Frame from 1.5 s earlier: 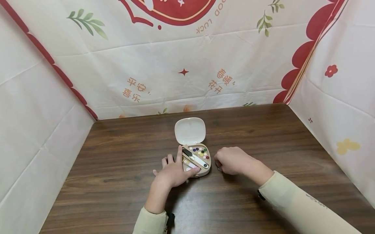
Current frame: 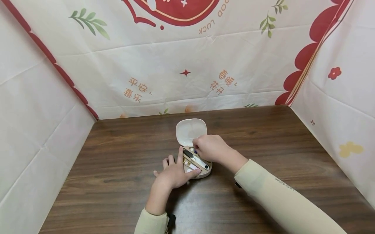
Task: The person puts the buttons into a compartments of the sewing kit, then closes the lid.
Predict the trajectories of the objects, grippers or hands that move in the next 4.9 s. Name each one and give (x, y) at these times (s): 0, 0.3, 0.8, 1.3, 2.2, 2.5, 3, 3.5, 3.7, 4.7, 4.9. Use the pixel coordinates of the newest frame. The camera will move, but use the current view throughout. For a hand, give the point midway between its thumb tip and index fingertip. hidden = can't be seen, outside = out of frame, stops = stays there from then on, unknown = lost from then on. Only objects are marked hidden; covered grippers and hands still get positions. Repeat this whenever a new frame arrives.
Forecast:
white sewing kit case with hinged lid: (193, 156) (193, 156) (193, 156) (193, 156) (193, 156) (193, 156) (193, 156) (197, 159) (197, 160) (198, 165) (198, 166)
left hand: (197, 157) (197, 157) (197, 157) (197, 157) (200, 160) (190, 146) (180, 134) (178, 134) (182, 137) (194, 158) (194, 160)
right hand: (204, 150) (204, 150) (204, 153) (207, 144) (216, 138) (219, 135) (223, 131) (224, 131) (225, 132) (219, 149) (219, 150)

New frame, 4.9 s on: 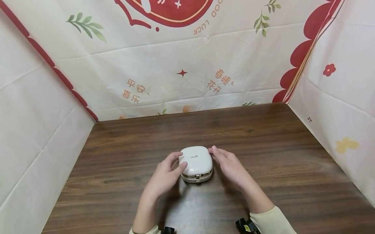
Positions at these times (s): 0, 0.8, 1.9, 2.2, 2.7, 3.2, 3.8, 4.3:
right hand: (216, 149) (215, 150) (213, 154) (211, 154) (209, 154) (208, 159) (207, 161) (207, 163)

